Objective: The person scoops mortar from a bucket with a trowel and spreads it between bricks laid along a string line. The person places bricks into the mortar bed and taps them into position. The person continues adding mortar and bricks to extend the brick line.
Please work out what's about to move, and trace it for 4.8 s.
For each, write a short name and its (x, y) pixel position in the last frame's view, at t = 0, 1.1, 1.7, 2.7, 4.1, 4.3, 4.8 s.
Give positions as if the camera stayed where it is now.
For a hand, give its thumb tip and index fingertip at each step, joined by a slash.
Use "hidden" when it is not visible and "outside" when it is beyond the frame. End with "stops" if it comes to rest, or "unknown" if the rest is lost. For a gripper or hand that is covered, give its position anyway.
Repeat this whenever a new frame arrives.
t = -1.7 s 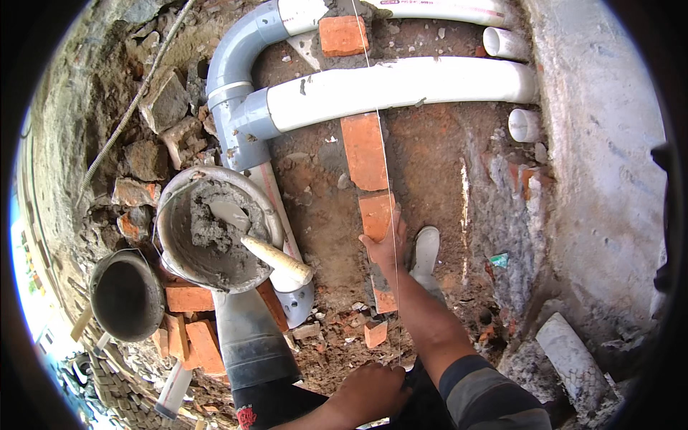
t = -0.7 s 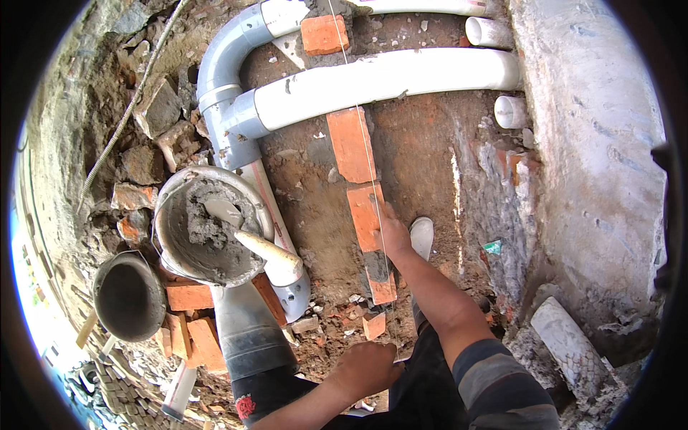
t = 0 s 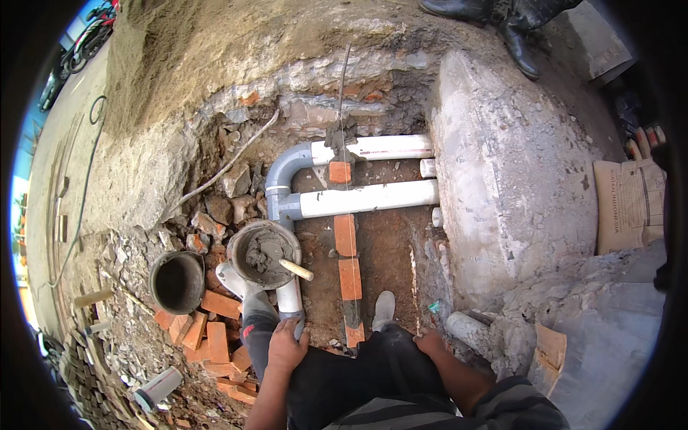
left hand: (307, 331)/(297, 318) (287, 349)/(266, 332) (286, 345)/(257, 327) (275, 350)/(251, 335) (289, 338)/(256, 327) (302, 346)/(267, 334) (340, 331)/(317, 310)
right hand: (412, 339)/(420, 330) (402, 309)/(400, 309) (396, 307)/(394, 308) (435, 287)/(433, 285) (419, 196)/(465, 186) (453, 142)/(496, 142) (394, 227)/(404, 231)

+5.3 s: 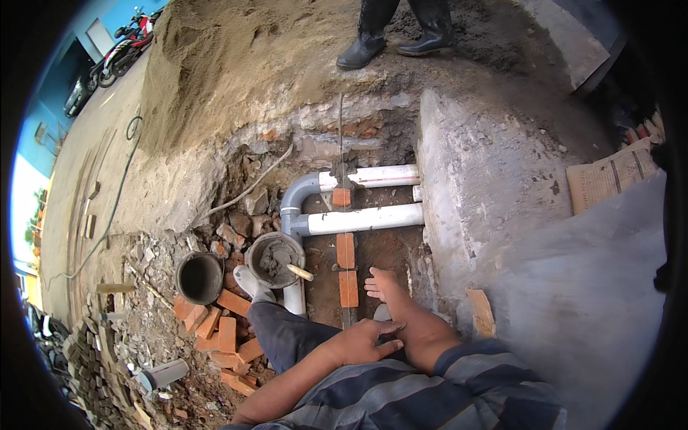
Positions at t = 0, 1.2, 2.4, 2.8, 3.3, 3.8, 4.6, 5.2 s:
left hand: (400, 346)/(403, 326) (292, 338)/(263, 326) (294, 337)/(264, 325) (296, 338)/(265, 327) (298, 342)/(268, 332) (298, 343)/(267, 330) (308, 428)/(306, 428) (224, 337)/(222, 335)
right hand: (371, 269)/(372, 273) (392, 296)/(392, 301) (387, 286)/(389, 290) (391, 291)/(392, 294) (391, 296)/(394, 297) (381, 300)/(382, 303) (368, 278)/(369, 280) (404, 321)/(403, 323)

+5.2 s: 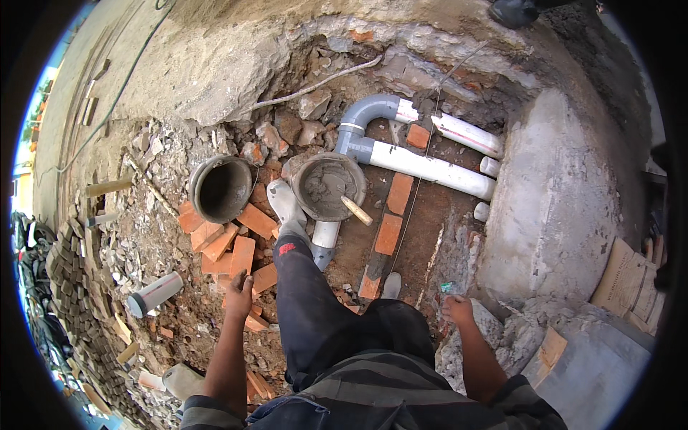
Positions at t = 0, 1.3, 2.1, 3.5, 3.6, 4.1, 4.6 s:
grey bucket of mortar: (329, 187) (329, 187) (329, 187) (322, 208) (321, 207) stops
wooden-handled trowel: (348, 203) (348, 203) (341, 202) (345, 234) (344, 235) (350, 204) (341, 223)
left hand: (250, 277)/(245, 271) (267, 375)/(259, 368) (313, 221)/(303, 216) (314, 214)/(306, 205) (314, 212)/(307, 205) (317, 208)/(304, 196) (316, 206)/(305, 196)
right hand: (446, 299)/(444, 299) (422, 271)/(422, 272) (350, 218)/(358, 209) (345, 234)/(345, 236) (347, 236)/(345, 236) (371, 220)/(374, 211) (345, 226)/(347, 224)

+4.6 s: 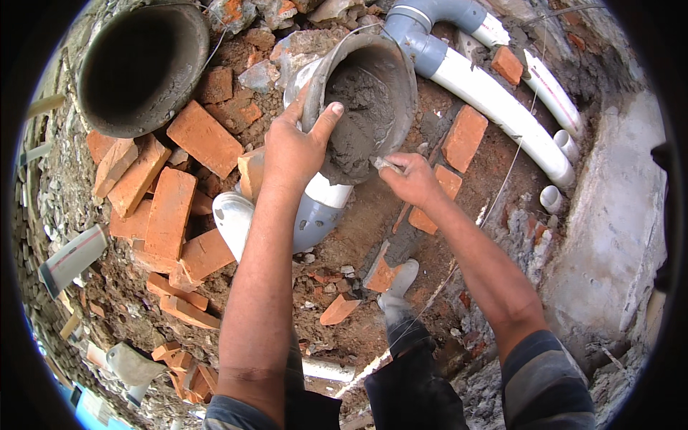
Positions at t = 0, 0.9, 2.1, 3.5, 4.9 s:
wooden-handled trowel: (377, 162) (449, 302) (401, 282) (392, 266) (403, 275)
left hand: (338, 110)/(313, 91) (410, 346)/(397, 289) (435, 342)/(443, 305) (428, 326)/(433, 289) (441, 333)/(443, 301)
right hand: (383, 172)/(382, 167) (443, 333)/(442, 323) (405, 287)/(399, 289) (383, 276)/(383, 281) (414, 279)/(406, 286)

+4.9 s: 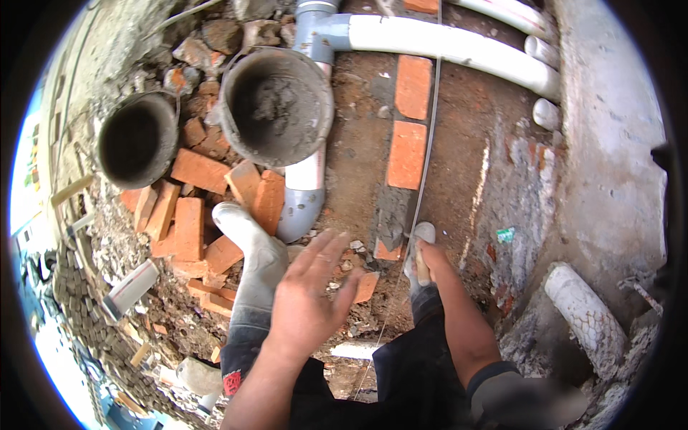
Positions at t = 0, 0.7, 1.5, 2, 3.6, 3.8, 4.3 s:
wooden-handled trowel: (410, 239) (318, 121) (312, 137) stops
red clay brick: (189, 229) (189, 229) (195, 227) (227, 251) (392, 228) stops
left hand: (357, 273)/(344, 239) (331, 230)/(305, 194) (149, 235)/(133, 224) (212, 240)/(208, 228) (406, 337)/(402, 299) (401, 332)/(396, 295) (403, 326)/(399, 290)
right hand: (419, 239)/(414, 249) (346, 165)/(349, 154) (199, 234)/(212, 233) (254, 270)/(257, 241) (374, 234)/(413, 221) (382, 233)/(416, 216) (392, 240)/(403, 204)

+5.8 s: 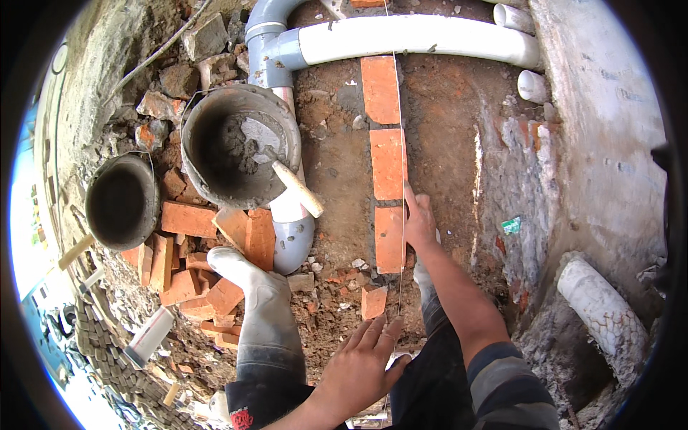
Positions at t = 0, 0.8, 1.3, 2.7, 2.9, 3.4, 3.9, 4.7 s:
grey bucket of mortar: (240, 146) (240, 146) (240, 146) (240, 146) (240, 146) (242, 324) (211, 423) (245, 379)
wooden-handled trowel: (279, 169) (279, 169) (279, 169) (258, 59) (232, 106) hidden hidden outside
left hand: (406, 357)/(395, 319) (395, 354)/(385, 315) (335, 308)/(308, 269) (204, 260)/(192, 237) (229, 257)/(194, 247) outside/(136, 421) unknown
right hand: (394, 220)/(405, 185) (378, 194)/(398, 154) (313, 189)/(325, 171) (228, 105)/(240, 99) (201, 148)/(215, 139) unknown

